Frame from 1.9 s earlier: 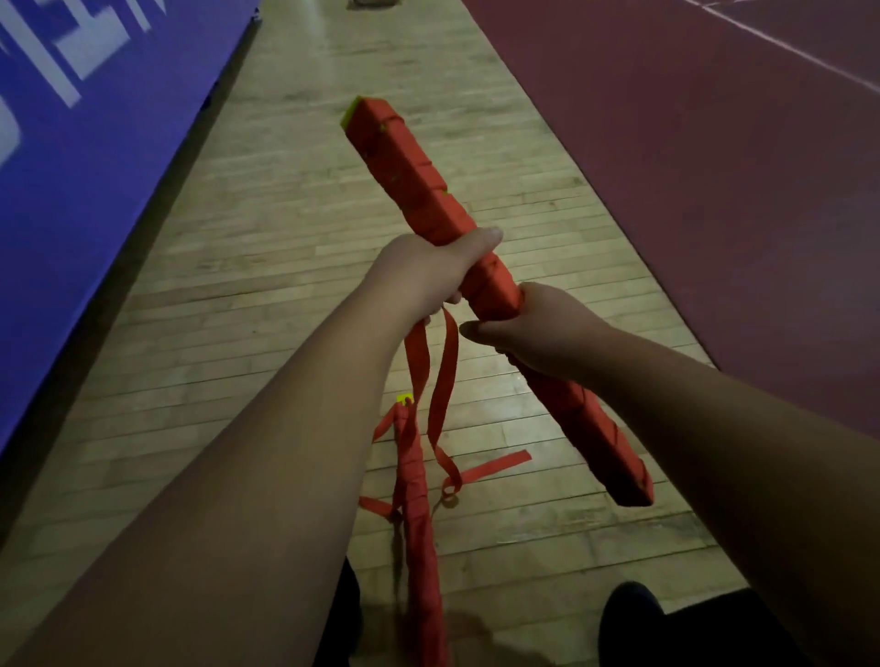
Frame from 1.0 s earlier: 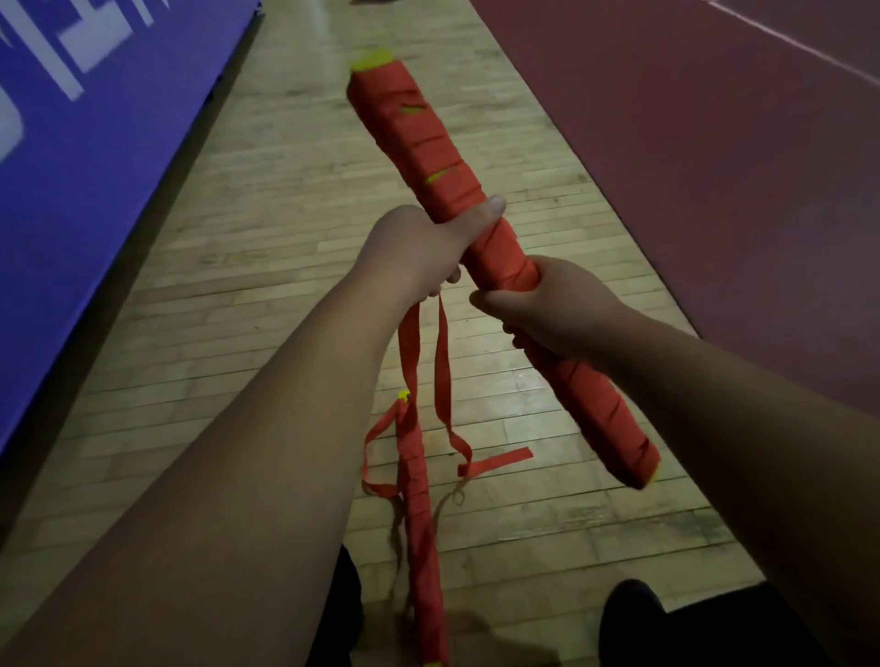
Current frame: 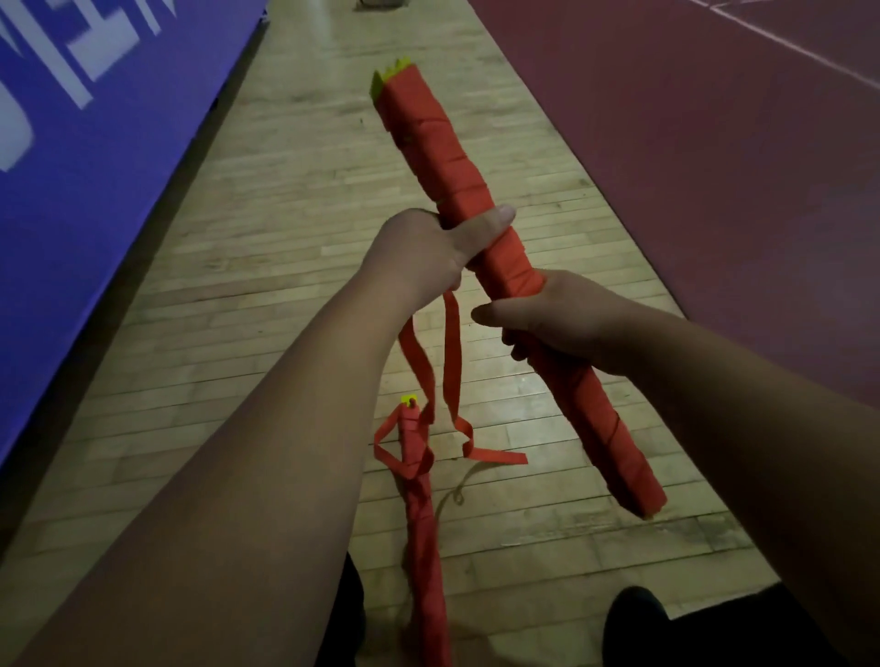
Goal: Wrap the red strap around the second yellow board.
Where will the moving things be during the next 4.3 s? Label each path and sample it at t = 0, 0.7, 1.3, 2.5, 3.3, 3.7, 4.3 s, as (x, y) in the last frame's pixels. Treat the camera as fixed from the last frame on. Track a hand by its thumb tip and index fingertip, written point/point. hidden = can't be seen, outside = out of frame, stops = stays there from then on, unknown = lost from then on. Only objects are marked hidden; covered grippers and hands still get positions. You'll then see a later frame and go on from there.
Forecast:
yellow board bundle wrapped in red strap: (518, 289) (521, 306) (509, 307) (503, 314) (536, 323) (519, 315) (542, 312)
red strap: (437, 378) (448, 354) (438, 369) (438, 370) (429, 352) (432, 364) (448, 354)
left hand: (508, 202)/(467, 268) (509, 183)/(487, 241) (497, 193)/(469, 265) (482, 172)/(474, 237) (485, 195)/(467, 279) (480, 182)/(467, 261) (495, 165)/(482, 264)
right hand: (475, 320)/(497, 318) (486, 303)/(462, 320) (465, 293)/(486, 319) (463, 296)/(474, 316) (472, 313)/(502, 316) (470, 302)/(491, 308) (482, 293)/(500, 288)

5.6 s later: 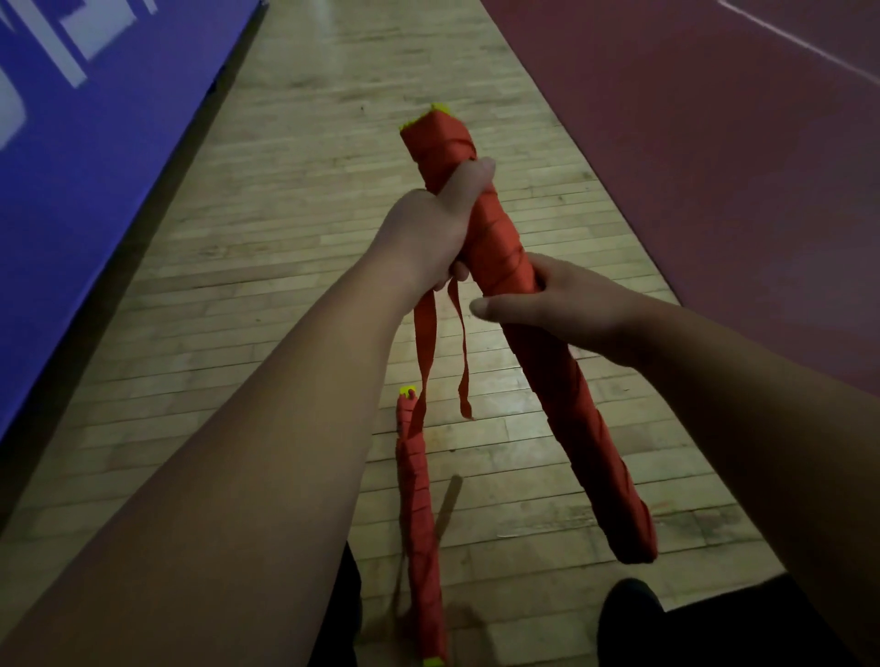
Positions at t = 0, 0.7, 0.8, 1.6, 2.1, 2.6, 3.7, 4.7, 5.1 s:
yellow board bundle wrapped in red strap: (529, 330) (542, 328) (536, 322) (543, 344) (544, 351) (547, 343) (553, 362) (559, 379) (568, 376)
red strap: (440, 351) (446, 354) (447, 351) (426, 355) (449, 340) (442, 354) (440, 354) (450, 331) (424, 334)
left hand: (489, 161)/(478, 243) (488, 141)/(470, 226) (488, 135)/(471, 226) (474, 179)/(460, 244) (497, 151)/(473, 236) (476, 148)/(468, 255) (475, 155)/(466, 249) (487, 146)/(484, 232) (485, 205)/(476, 252)
right hand: (472, 309)/(485, 294) (496, 298)/(486, 317) (485, 297)/(483, 309) (481, 261)/(492, 303) (483, 272)/(476, 303) (464, 306)/(510, 309) (461, 318)/(487, 305) (492, 287)/(465, 321) (484, 311)/(513, 325)

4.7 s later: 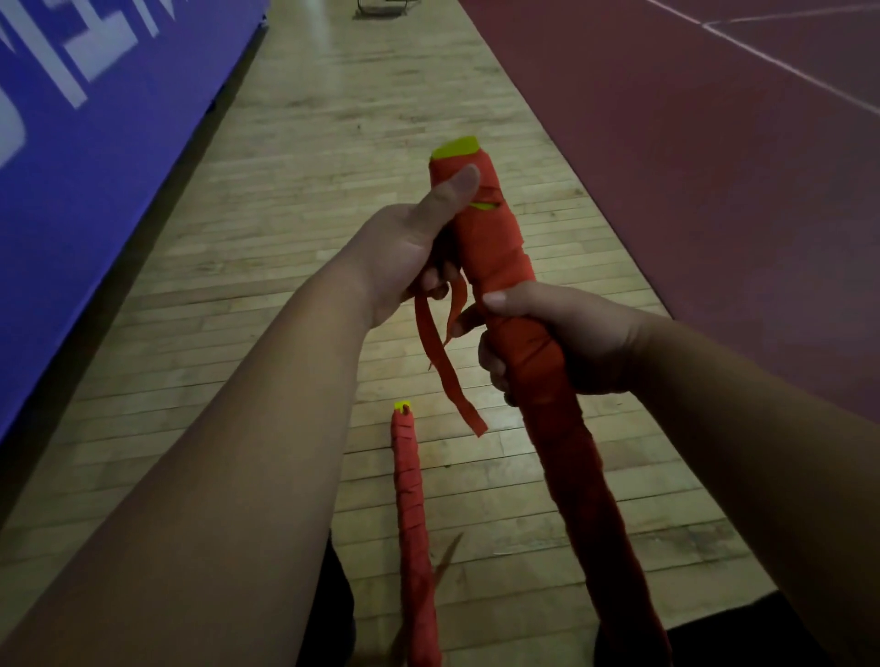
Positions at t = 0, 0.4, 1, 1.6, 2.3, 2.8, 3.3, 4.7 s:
yellow board bundle wrapped in red strap: (547, 399) (558, 394) (536, 418) (532, 369) (553, 384) (559, 394) (546, 407) (552, 410)
red strap: (440, 351) (415, 353) (427, 359) (438, 360) (415, 356) (408, 347) (411, 379) (411, 358)
left hand: (474, 174)/(473, 255) (474, 228)/(466, 273) (474, 223)/(451, 274) (484, 195)/(454, 239) (476, 180)/(454, 275) (467, 207)/(449, 267) (453, 209)/(430, 280) (419, 209)/(422, 270)
right hand: (481, 309)/(455, 341) (475, 330)/(504, 343) (465, 375)/(501, 344) (474, 333)/(482, 330) (478, 342)/(495, 320) (472, 348)/(507, 322) (479, 364)/(497, 337) (457, 338)/(491, 339)

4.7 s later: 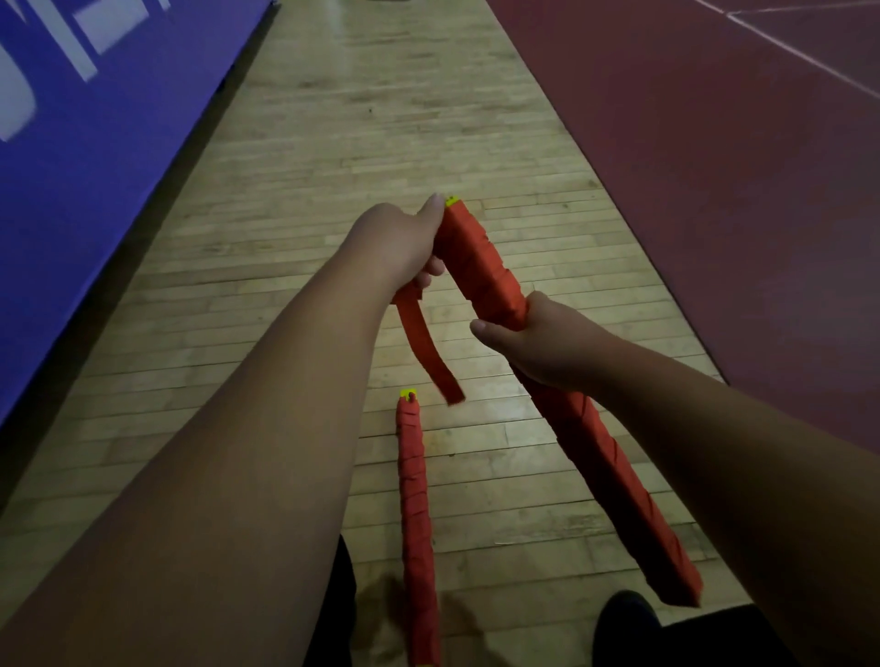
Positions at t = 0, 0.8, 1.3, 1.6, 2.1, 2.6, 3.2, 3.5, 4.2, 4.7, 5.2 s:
yellow board bundle wrapped in red strap: (567, 402) (570, 386) (565, 379) (552, 407) (526, 424) (508, 358) (530, 373) (531, 376) (536, 369) (525, 377) (511, 379)
red strap: (424, 344) (386, 317) (411, 313) (427, 348) (429, 374) (432, 306) (401, 310) (412, 310) (436, 287) (404, 308) (415, 307)
left hand: (438, 190)/(437, 254) (421, 232)/(433, 235) (461, 217)/(460, 244) (496, 212)/(460, 255) (500, 232)/(446, 263) (484, 156)/(477, 186) (473, 151)/(454, 205) (470, 167)/(439, 221) (466, 199)/(462, 223) (464, 205)/(444, 242) (486, 208)/(466, 229)
right hand: (471, 325)/(505, 328) (485, 291)/(503, 328) (480, 301)/(518, 329) (493, 349)/(522, 325) (462, 364)/(498, 344) (457, 314)/(469, 307) (461, 299)/(459, 320) (456, 303)/(471, 322) (466, 303)/(507, 301) (462, 297)/(488, 318) (456, 315)/(468, 332)

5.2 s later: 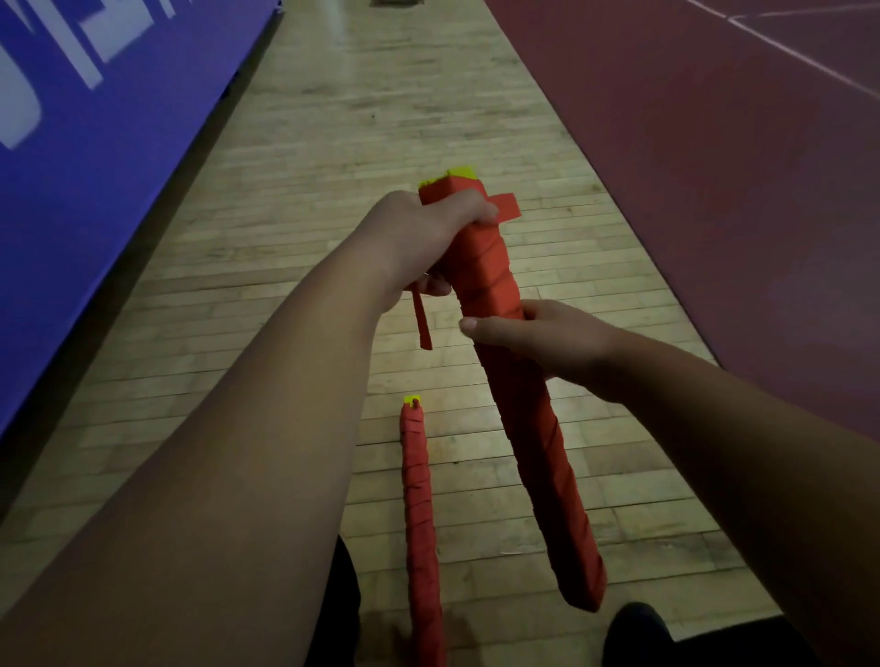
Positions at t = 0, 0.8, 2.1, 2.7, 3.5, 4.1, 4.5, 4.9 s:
yellow board bundle wrapped in red strap: (520, 388) (545, 384) (500, 402) (440, 410) (418, 454) (473, 502) (470, 502) (458, 513)
red strap: (421, 314) (420, 296) hidden hidden hidden hidden hidden hidden
left hand: (493, 213)/(473, 235) (497, 250)/(482, 251) (526, 241)/(481, 241) (444, 255)/(418, 248) (396, 282)/(359, 290) (455, 375)/(425, 383) (457, 390)/(431, 401) (441, 405)/(420, 413)
right hand: (463, 322)/(475, 339) (473, 327)/(488, 328) (454, 338)/(502, 307) (391, 334)/(427, 310) (343, 356)/(392, 294) (431, 417)/(442, 381) (435, 424)/(444, 401) (422, 429)/(435, 418)

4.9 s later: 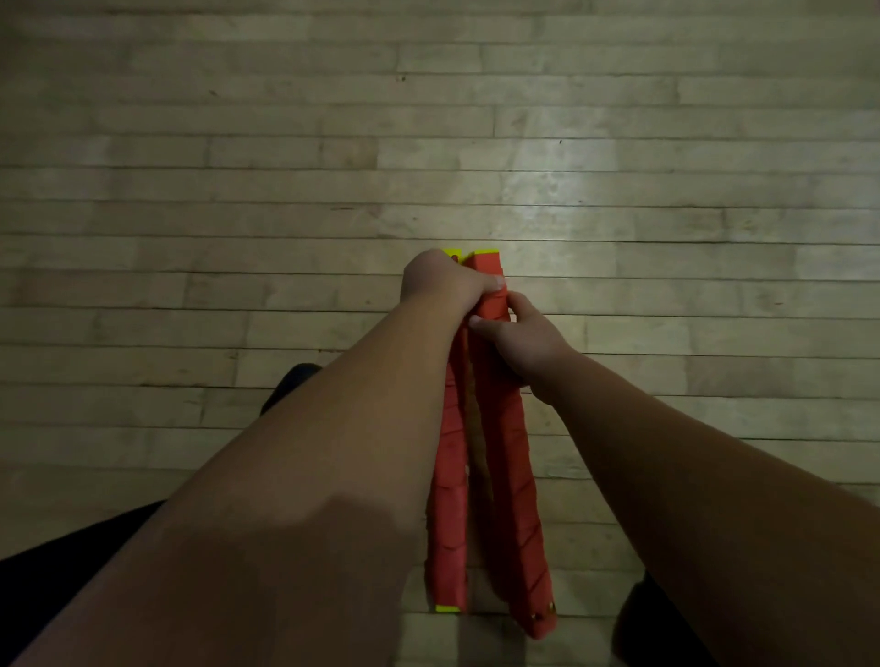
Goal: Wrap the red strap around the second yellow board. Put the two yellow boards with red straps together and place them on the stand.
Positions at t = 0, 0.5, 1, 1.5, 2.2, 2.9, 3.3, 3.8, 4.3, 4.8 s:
yellow board bundle wrapped in red strap: (509, 440) (502, 434) (492, 422) (487, 421) (483, 416) (492, 357) (621, 210) hidden (655, 108) (739, 125)
yellow board bundle wrapped in red strap: (451, 437) (451, 437) (448, 425) (448, 426) (446, 414) (452, 358) (530, 256) hidden (516, 140) (565, 194)
left hand: (502, 278)/(465, 285) (457, 282)/(464, 284) (454, 298)/(452, 289) (454, 329)/(421, 339) (497, 394)/(406, 352) (523, 324)/(431, 284) (686, 69)/(521, 85) unknown
right hand: (468, 316)/(486, 294) (475, 306)/(495, 303) (471, 294)/(482, 302) (496, 323)/(490, 342) (502, 340)/(490, 344) (541, 272)/(514, 312) (694, 156)/(568, 255) unknown

